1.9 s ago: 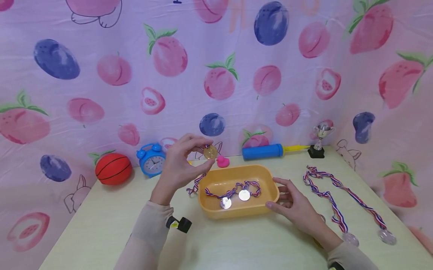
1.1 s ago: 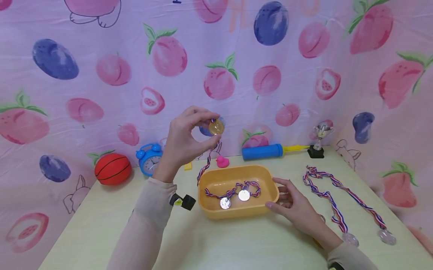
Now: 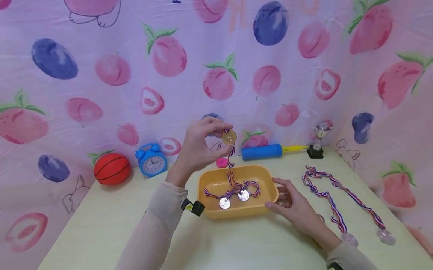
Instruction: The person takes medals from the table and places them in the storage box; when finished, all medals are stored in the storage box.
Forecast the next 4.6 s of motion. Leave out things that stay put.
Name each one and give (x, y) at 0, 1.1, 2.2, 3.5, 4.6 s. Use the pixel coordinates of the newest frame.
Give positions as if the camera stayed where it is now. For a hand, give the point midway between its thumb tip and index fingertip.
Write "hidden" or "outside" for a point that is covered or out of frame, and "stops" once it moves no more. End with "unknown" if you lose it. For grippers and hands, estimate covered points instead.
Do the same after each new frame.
gold medal with striped ribbon: (229, 137) (221, 182) (214, 194) (213, 201) (213, 204)
left hand: (231, 138) (225, 178) (217, 190) (220, 191) (207, 183)

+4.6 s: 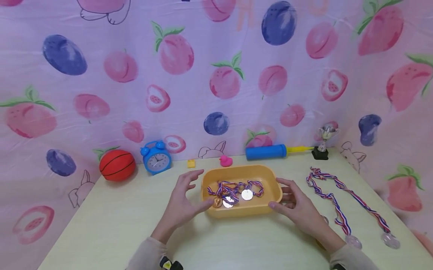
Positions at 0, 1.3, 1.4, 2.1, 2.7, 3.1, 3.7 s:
right hand: (268, 185) (268, 184) (269, 184) (313, 169) (359, 184) (376, 203) (375, 211)

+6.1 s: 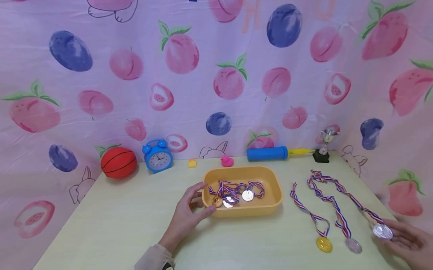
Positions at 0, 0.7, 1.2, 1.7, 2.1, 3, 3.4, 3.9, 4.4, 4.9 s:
silver medal with striped ribbon: hidden (372, 197) (363, 172) (355, 156) (348, 142) (308, 128) (298, 125) (278, 120) (275, 130) (272, 147)

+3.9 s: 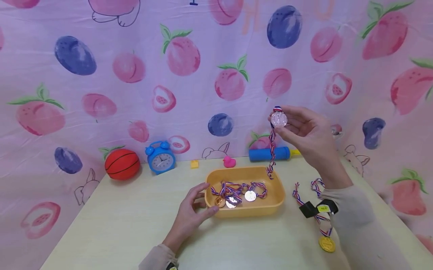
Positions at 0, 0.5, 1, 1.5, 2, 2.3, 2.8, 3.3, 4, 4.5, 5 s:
silver medal with striped ribbon: (279, 120) (276, 130) (273, 147) (269, 159) (267, 169) (266, 174) (266, 182) (263, 187) (260, 192) (260, 200) (260, 202)
right hand: (274, 120) (271, 130) (268, 146) (264, 156) (262, 166) (260, 170) (261, 179) (258, 183) (254, 188) (256, 189) (257, 179)

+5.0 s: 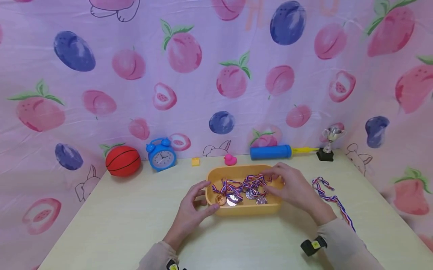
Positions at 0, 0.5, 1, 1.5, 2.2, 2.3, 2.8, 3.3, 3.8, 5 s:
right hand: (258, 177) (264, 171) (285, 163) (311, 172) (339, 193) (341, 196) (343, 213) (340, 221) (341, 228) (342, 228)

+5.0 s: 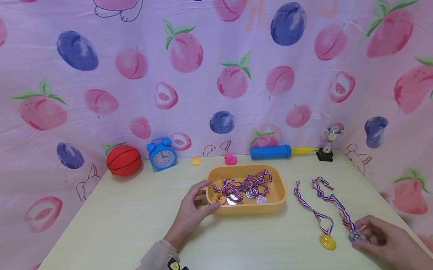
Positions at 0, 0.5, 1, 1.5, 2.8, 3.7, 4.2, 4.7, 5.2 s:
silver medal with striped ribbon: (358, 238) (359, 229) (356, 227) (350, 219) (334, 189) (316, 166) (302, 152) (287, 143) (276, 139)
right hand: (341, 227) (347, 219) (343, 217) (337, 211) (323, 184) (307, 163) (294, 150) (281, 143) (269, 138)

